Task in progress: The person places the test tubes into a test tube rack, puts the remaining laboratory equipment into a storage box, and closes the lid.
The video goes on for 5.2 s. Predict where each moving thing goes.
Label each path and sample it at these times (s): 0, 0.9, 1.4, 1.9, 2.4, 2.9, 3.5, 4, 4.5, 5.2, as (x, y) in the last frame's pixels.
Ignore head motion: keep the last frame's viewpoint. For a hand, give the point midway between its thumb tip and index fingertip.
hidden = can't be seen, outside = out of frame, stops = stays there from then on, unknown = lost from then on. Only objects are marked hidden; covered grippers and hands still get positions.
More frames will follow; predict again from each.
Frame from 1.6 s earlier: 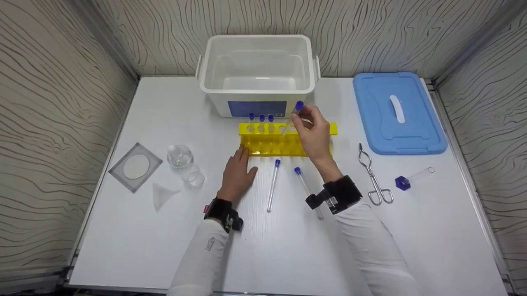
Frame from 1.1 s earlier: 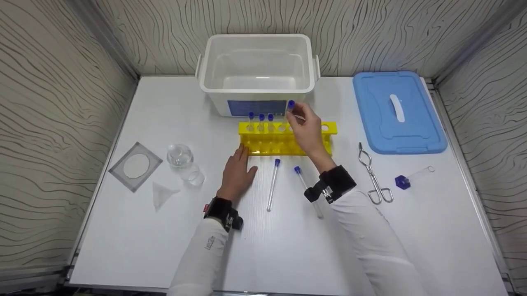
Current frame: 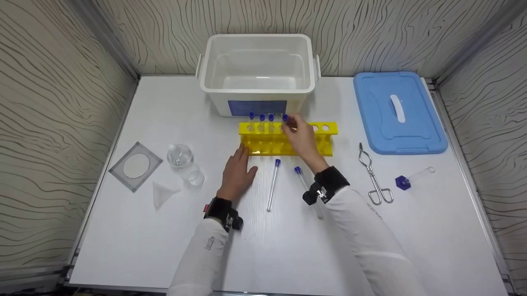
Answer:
test tube with blue cap: (309, 192) (309, 192) (309, 192) (309, 192) (309, 192) (309, 193) (311, 192) (313, 185) (314, 174) (309, 152)
right hand: (289, 128) (297, 129) (309, 141) (311, 163) (308, 175) (305, 180) (308, 183) (308, 177) (311, 164) (311, 144)

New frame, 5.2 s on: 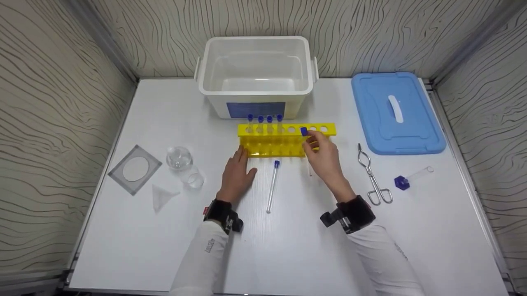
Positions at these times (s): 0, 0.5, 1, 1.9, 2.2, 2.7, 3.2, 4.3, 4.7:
test tube with blue cap: (308, 153) (304, 131) (302, 123) (296, 121) (294, 126) (291, 131) stops
right hand: (310, 145) (310, 126) (310, 119) (303, 119) (302, 124) (299, 129) (300, 131) (297, 155) (292, 165)

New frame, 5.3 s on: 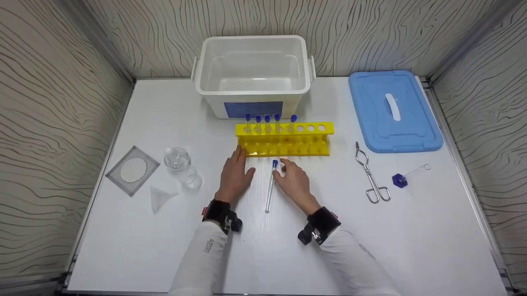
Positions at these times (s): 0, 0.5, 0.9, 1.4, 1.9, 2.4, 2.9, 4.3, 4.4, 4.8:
test tube with blue cap: (271, 186) (271, 186) (281, 185) (282, 186) (286, 184) (292, 174) (299, 162) (310, 121) (309, 120) (306, 117)
right hand: (283, 173) (279, 175) (283, 175) (283, 177) (287, 175) (293, 165) (302, 156) (318, 120) (318, 118) (314, 117)

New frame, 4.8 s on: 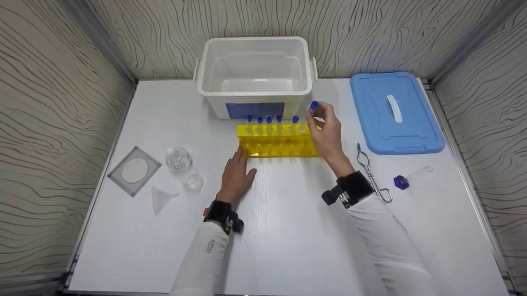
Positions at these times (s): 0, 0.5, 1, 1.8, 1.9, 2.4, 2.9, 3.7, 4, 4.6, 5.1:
test tube with blue cap: (308, 118) (306, 120) (304, 125) (301, 130) (302, 130) (302, 130) (302, 130) (302, 130) (302, 130) (301, 131) (294, 131)
right hand: (316, 118) (314, 120) (311, 126) (311, 129) (311, 129) (318, 130) (329, 132) (335, 140) (334, 141) (333, 142) (326, 143)

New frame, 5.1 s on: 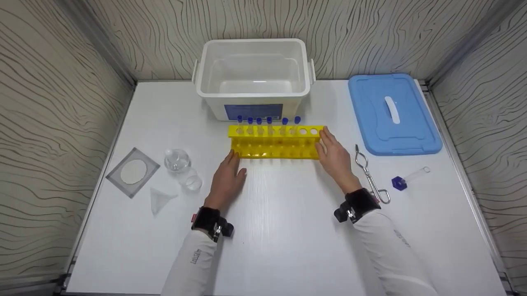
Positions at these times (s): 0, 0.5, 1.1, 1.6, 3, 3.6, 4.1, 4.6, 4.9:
test tube with blue cap: (270, 132) (257, 131) (228, 132) (216, 130) (203, 130) (193, 129) (188, 127) (184, 127) (183, 127)
test tube with blue cap: (282, 132) (268, 132) (240, 132) (229, 130) (213, 131) (204, 129) (199, 128) (194, 127) (193, 128)
test tube with blue cap: (292, 132) (280, 131) (251, 132) (238, 130) (223, 131) (214, 129) (209, 127) (205, 127) (204, 128)
yellow test tube rack: (276, 142) (263, 141) (237, 142) (224, 139) (213, 140) (205, 139) (201, 138) (196, 137) (196, 137)
left hand: (248, 167) (239, 168) (234, 171) (239, 160) (262, 148) (253, 145) (248, 143) stops
right hand: (324, 144) (311, 144) (283, 145) (269, 144) (295, 130) (299, 110) (292, 108) (295, 103) (301, 106)

